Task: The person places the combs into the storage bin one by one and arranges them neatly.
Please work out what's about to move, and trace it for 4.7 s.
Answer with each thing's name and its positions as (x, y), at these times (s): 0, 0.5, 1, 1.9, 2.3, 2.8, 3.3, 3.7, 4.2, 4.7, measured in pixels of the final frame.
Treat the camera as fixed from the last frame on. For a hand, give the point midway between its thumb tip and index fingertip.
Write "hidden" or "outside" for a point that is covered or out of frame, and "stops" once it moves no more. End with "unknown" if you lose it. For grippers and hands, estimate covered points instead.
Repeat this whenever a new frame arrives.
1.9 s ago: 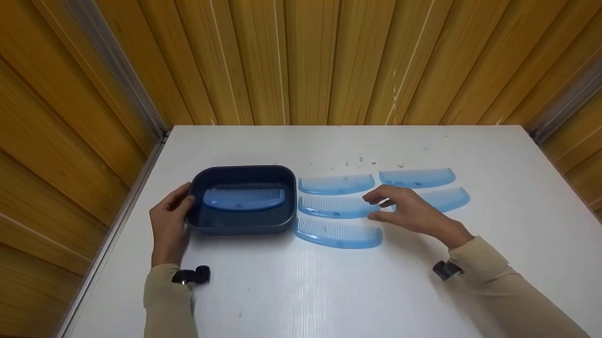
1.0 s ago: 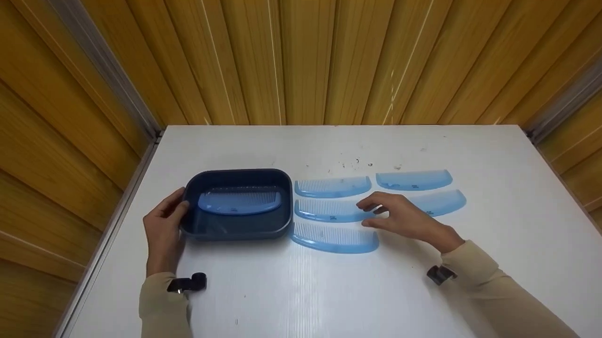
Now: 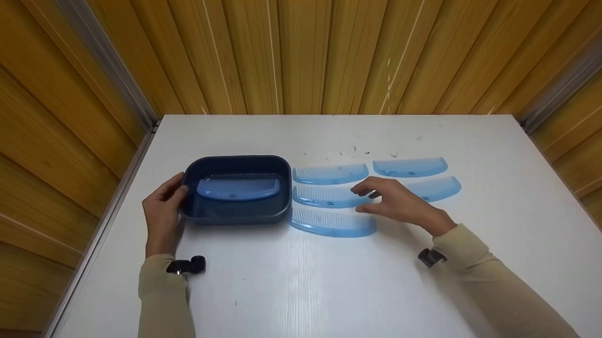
right hand: (359, 206) (359, 214) (361, 224) (380, 206) (406, 194) (439, 189) (452, 190) (453, 194) (452, 201) (452, 200)

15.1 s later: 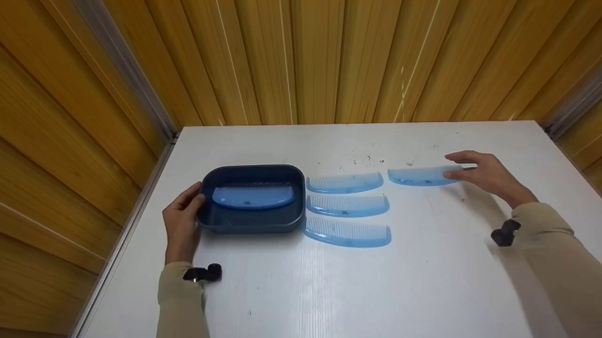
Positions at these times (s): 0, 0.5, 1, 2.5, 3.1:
right hand: (450, 169) (458, 178) (453, 184) (450, 186) (447, 181)

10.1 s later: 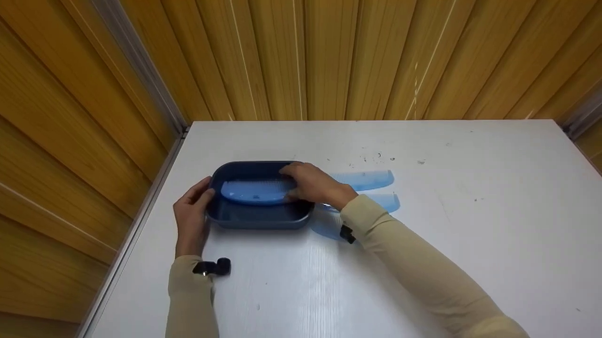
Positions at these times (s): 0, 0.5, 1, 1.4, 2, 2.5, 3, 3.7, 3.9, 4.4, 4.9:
translucent blue comb: (329, 227) (329, 227) (329, 227) (329, 227) (329, 227) (329, 227) (365, 233) (366, 232) (368, 232) (376, 223) (368, 202)
right hand: (287, 188) (306, 183) (338, 196) (368, 211) (392, 236) (392, 238) (390, 240) (388, 239) (389, 238) (400, 226) (395, 207)

